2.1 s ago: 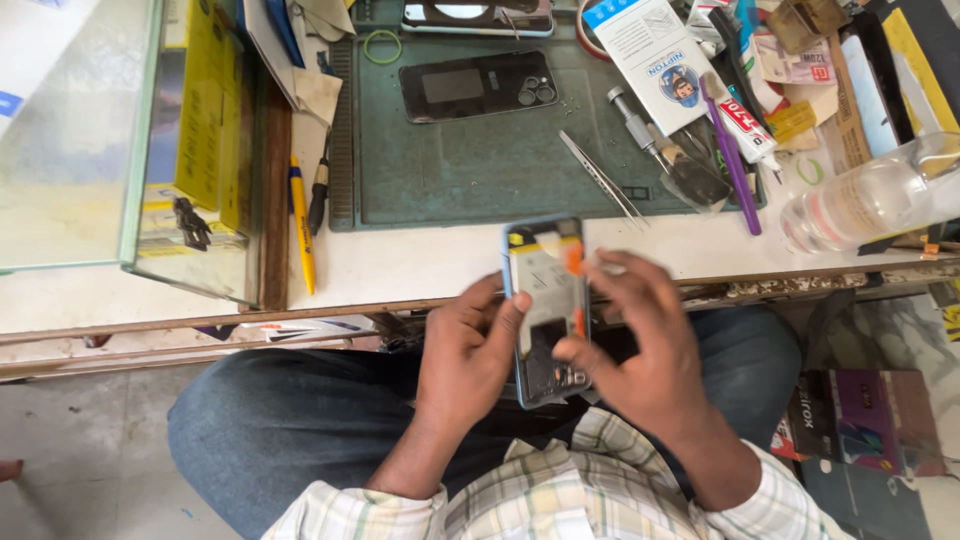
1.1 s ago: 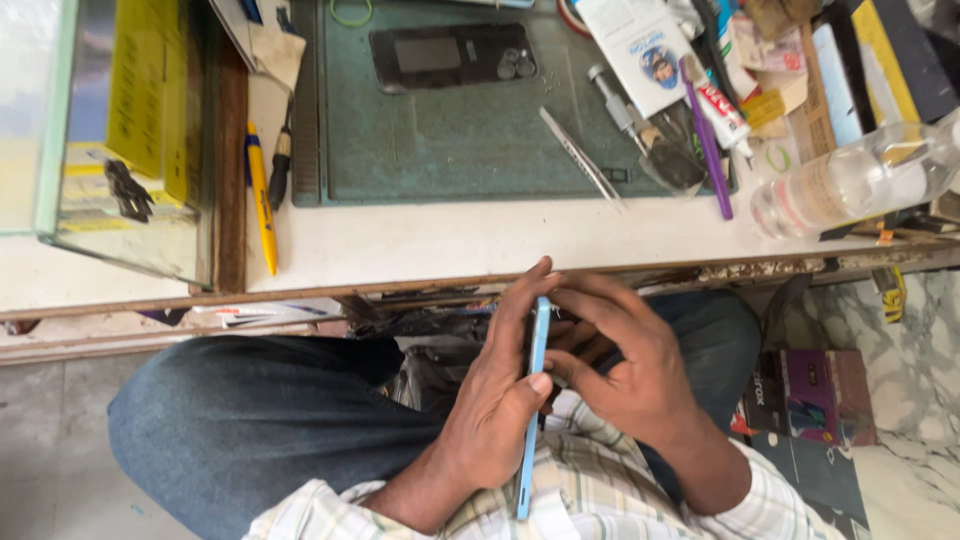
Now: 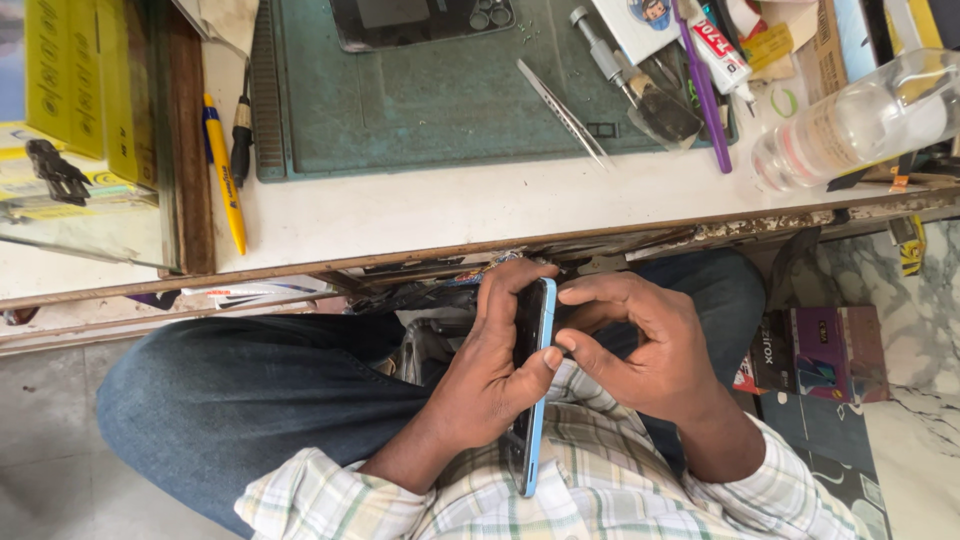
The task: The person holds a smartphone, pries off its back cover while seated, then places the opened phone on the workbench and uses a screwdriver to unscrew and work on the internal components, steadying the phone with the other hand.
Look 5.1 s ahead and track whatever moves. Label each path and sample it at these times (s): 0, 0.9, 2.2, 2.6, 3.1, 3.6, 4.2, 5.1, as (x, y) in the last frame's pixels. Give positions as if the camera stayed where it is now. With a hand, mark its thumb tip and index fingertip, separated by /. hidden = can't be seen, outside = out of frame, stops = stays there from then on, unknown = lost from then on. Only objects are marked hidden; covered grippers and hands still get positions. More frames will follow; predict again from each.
left hand: (561, 350)/(545, 264) (561, 365)/(548, 274) (557, 368)/(537, 279) (558, 370)/(540, 283) (553, 370)/(532, 284) (554, 365)/(533, 282) (554, 367)/(535, 285) (558, 366)/(533, 270)
right hand: (565, 339)/(569, 293) (565, 334)/(549, 298) (562, 344)/(553, 312) (561, 337)/(553, 314) (557, 348)/(548, 318) (558, 343)/(550, 314) (558, 335)/(549, 311) (558, 349)/(568, 329)

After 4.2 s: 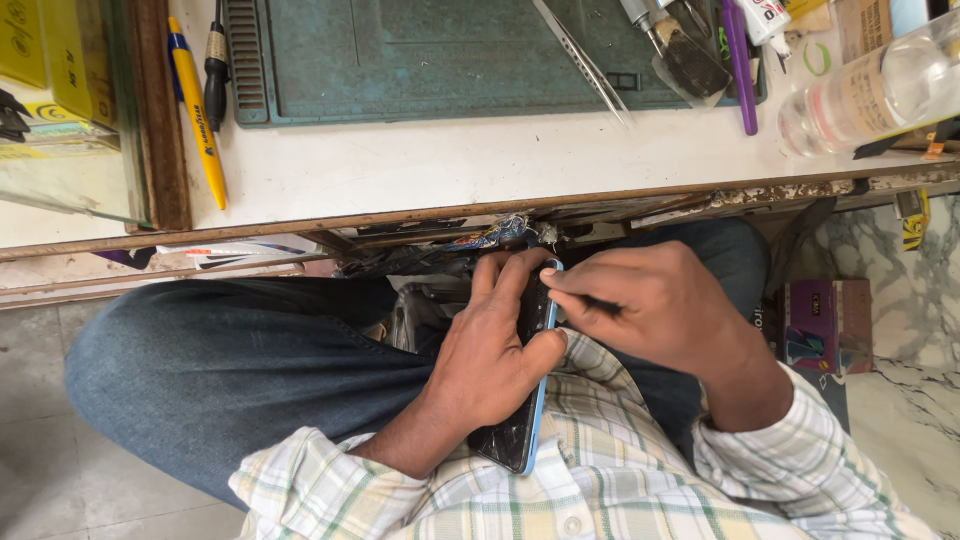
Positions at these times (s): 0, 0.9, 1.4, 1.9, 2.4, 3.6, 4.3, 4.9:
light blue smartphone with exposed battery: (534, 372) (538, 356) (539, 354) (543, 355) (546, 351) (545, 348) (537, 351) (536, 351)
left hand: (560, 338)/(540, 251) (564, 336)/(541, 235) (561, 340)/(549, 245) (564, 340)/(548, 245) (576, 349)/(563, 253) (563, 349)/(558, 250) (562, 337)/(545, 242) (553, 337)/(541, 239)
right hand: (564, 304)/(555, 279) (565, 318)/(576, 299) (599, 305)/(603, 298) (576, 328)/(581, 307) (575, 329)/(586, 304) (615, 286)/(631, 266) (592, 272)/(592, 257) (569, 288)/(581, 273)

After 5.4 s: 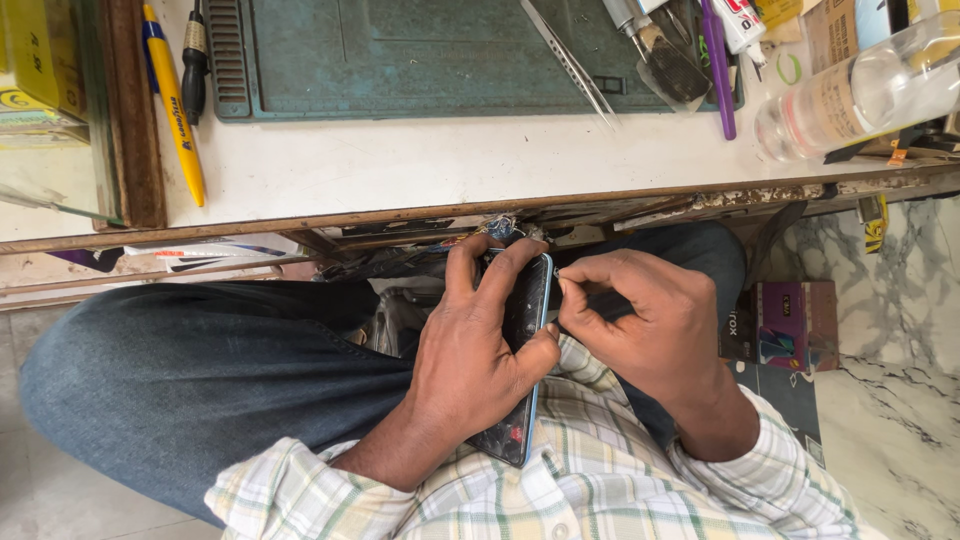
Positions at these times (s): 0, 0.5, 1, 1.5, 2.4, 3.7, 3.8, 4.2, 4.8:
light blue smartphone with exposed battery: (523, 351) (525, 350) (524, 350) (523, 350) (523, 349) (524, 355) (527, 355) (538, 370) (511, 391)
left hand: (545, 337)/(529, 240) (543, 336)/(528, 241) (545, 339)/(529, 242) (544, 336)/(530, 240) (546, 338)/(530, 243) (551, 344)/(535, 245) (551, 346)/(537, 247) (563, 369)/(551, 247) (543, 358)/(543, 271)
right hand: (562, 285)/(573, 269) (555, 291)/(567, 276) (557, 299)/(564, 280) (561, 288)/(575, 271) (555, 295)/(565, 280) (567, 286)/(569, 260) (572, 277)/(571, 254) (576, 287)/(566, 281) (563, 287)/(554, 274)

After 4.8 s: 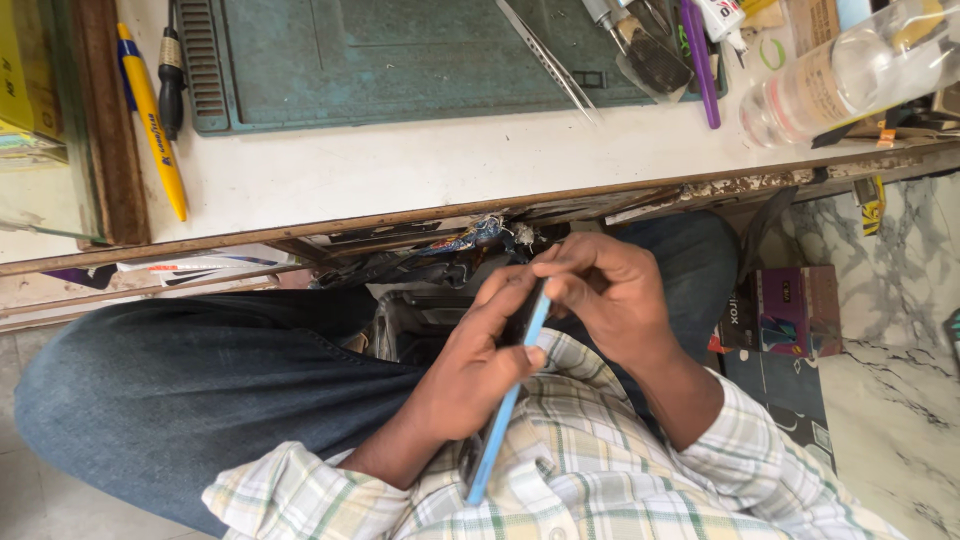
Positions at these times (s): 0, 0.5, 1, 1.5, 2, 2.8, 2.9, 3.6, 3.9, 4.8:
light blue smartphone with exposed battery: (506, 390) (494, 384) (518, 381) (508, 385) (469, 373) (484, 366) (488, 361) (539, 365) (531, 379) (508, 439)
left hand: (536, 356)/(533, 269) (520, 351)/(545, 276) (541, 368)/(530, 235) (531, 361)/(526, 245) (493, 309)/(527, 232) (496, 294)/(552, 333) (483, 283)/(545, 317) (499, 399)/(523, 356) (503, 411)/(520, 365) (503, 456)/(479, 440)
right hand: (553, 284)/(543, 272) (542, 279)/(531, 271) (556, 312)/(544, 280) (534, 307)/(534, 279) (533, 303)/(525, 266) (544, 317)/(522, 275) (547, 312)/(529, 277) (558, 382)/(550, 351) (549, 389)/(549, 365) (529, 450)/(536, 431)

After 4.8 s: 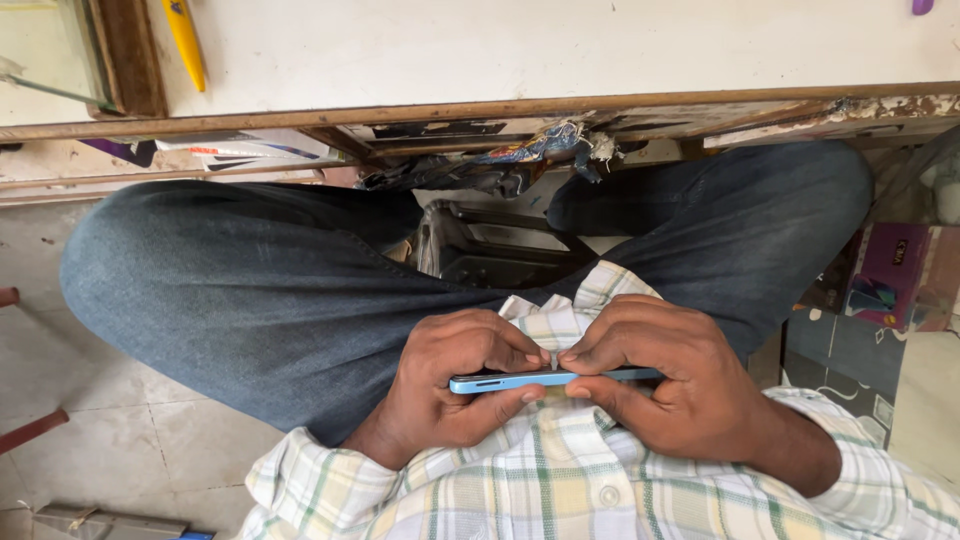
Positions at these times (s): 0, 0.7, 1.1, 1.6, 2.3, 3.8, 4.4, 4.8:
light blue smartphone with exposed battery: (552, 380) (552, 375) (530, 370) (526, 347) (529, 291) (533, 293) (542, 303) (542, 209)
left hand: (544, 397)/(521, 376) (499, 388)/(507, 358) (511, 375)/(507, 353) (430, 343)/(448, 328) (437, 243)/(468, 222) (484, 301)/(491, 284) (475, 317)/(492, 276) (406, 242)/(281, 92)
right hand: (574, 395)/(585, 377) (559, 403)/(562, 367) (542, 391)/(565, 369) (601, 384)/(581, 336) (608, 253)/(579, 262) (603, 304)/(584, 271) (616, 302)/(602, 269) (632, 219)/(627, 181)

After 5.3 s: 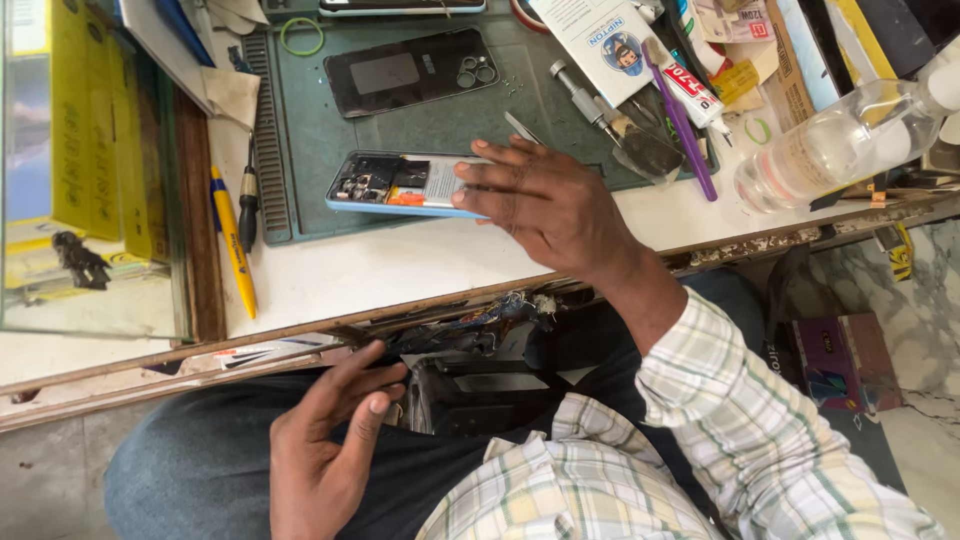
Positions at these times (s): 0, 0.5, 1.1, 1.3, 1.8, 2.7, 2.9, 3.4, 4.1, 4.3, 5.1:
light blue smartphone with exposed battery: (420, 186) (443, 186) stops
silver precision screwdriver: (585, 105) (585, 105) (585, 105) (585, 105) (616, 56) (616, 27) outside (572, 21) (597, 15) (589, 15) (515, 60)
metal tweezers: (522, 129) (522, 129) (522, 129) (522, 129) (522, 129) (591, 100) (600, 43) (568, 77) (564, 75) (564, 75) hidden
left hand: (383, 393)/(375, 345) (420, 413)/(416, 347) (417, 254)/(389, 140) (422, 258)/(387, 147) (417, 250)/(384, 132) (414, 240)/(331, 97) (411, 237)/(342, 110) (419, 254)/(363, 135) (421, 257)/(365, 142) (420, 257)/(365, 145) (521, 148)/(485, 122)
right hand: (483, 219)/(458, 203) (558, 215)/(542, 183) (642, 140)/(638, 120) (596, 113)/(600, 92) (601, 77)/(604, 42) (581, 77)/(608, 63) (589, 31)/(621, 8) (547, 56)/(575, 44) outside/(555, 3) outside (523, 27)/(502, 37)

